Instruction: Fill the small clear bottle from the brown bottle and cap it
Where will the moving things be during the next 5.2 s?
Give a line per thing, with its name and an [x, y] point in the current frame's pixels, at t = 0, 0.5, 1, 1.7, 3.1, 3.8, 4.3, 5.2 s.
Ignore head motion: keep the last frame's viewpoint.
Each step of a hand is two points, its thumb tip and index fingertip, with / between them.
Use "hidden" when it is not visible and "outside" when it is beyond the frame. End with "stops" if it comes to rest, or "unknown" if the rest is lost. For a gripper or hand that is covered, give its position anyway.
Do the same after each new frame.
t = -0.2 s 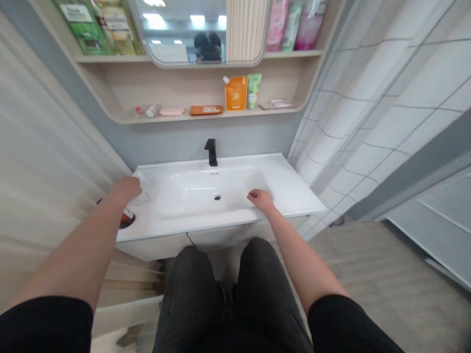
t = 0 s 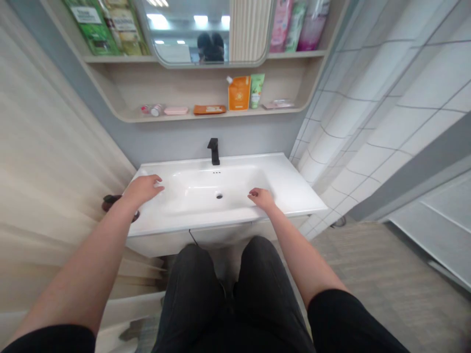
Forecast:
small clear bottle: [155, 186] [212, 198] [217, 201] stops
white pump cap: hidden [207, 192] [208, 196] [208, 195] [209, 193] [178, 187] [150, 194] hidden
left hand: [164, 188]/[159, 184] [212, 193]/[208, 188] [214, 198]/[211, 194] [216, 201]/[210, 193] [216, 202]/[210, 191] [183, 188]/[181, 182] [155, 197]/[152, 189] [156, 200]/[147, 199]
right hand: [249, 195]/[249, 194] [210, 207]/[213, 188] [213, 208]/[216, 193] stops

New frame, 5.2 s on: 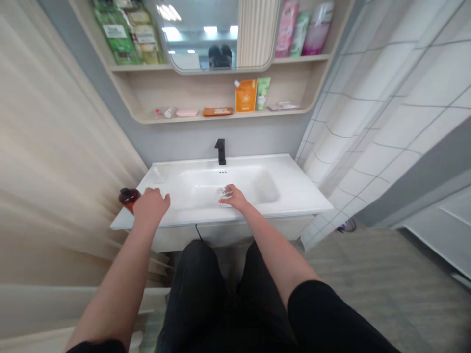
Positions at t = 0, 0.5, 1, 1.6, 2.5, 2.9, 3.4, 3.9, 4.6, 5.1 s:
brown bottle: [130, 200] [139, 206] [141, 210] [229, 233] [233, 250] [235, 236] [245, 224] [237, 216] [206, 196] [195, 187]
black screw cap: [124, 192] [128, 192] [131, 198] [225, 219] [213, 218] [208, 217] [151, 207] stops
small clear bottle: [224, 195] [271, 185] [298, 189] [298, 189] [298, 189] [298, 189] [298, 189] [298, 189] [298, 189] [265, 191]
left hand: [167, 194]/[159, 193] [143, 192]/[128, 188] [154, 202]/[138, 196] [226, 223]/[229, 214] [240, 227]/[234, 225] [215, 219]/[214, 217] [156, 207]/[152, 205] [204, 216]/[199, 201] [215, 203]/[206, 192] [204, 193]/[194, 187]
right hand: [219, 202]/[226, 190] [260, 185]/[272, 179] [291, 186]/[308, 182] [221, 246]/[224, 219] [224, 263]/[225, 231] [227, 255]/[230, 224] [236, 238]/[242, 215] [227, 230]/[237, 205] [271, 198]/[280, 190] unknown

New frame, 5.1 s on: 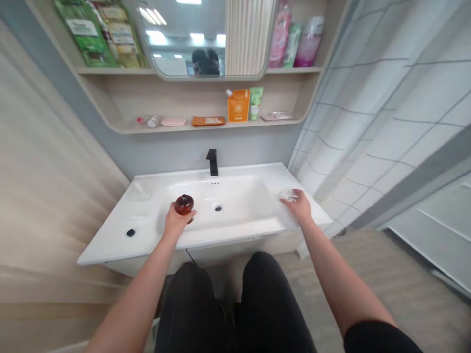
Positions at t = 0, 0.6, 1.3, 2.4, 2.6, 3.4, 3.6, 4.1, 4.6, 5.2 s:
brown bottle: [185, 207] [191, 209] [199, 213] stops
small clear bottle: [261, 206] [222, 209] stops
left hand: [195, 211]/[183, 205] [199, 215]/[190, 206] [202, 222]/[198, 209] [197, 219]/[199, 205] stops

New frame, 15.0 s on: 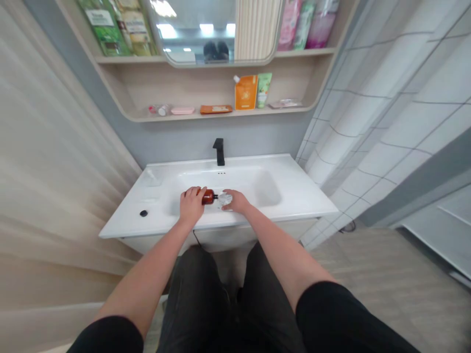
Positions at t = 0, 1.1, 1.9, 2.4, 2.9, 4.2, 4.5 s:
brown bottle: [207, 197] [206, 195] [206, 195] [194, 196] [112, 215] [119, 207] [119, 207]
small clear bottle: [224, 199] hidden [304, 187] stops
white pump cap: [149, 199] [149, 199] [149, 199] [149, 199] [149, 199] hidden [195, 193]
left hand: [201, 200]/[207, 188] [210, 203]/[202, 194] [210, 203]/[202, 192] [203, 201]/[191, 190] [124, 215]/[102, 211] [163, 194]/[164, 194] [200, 194]/[198, 191]

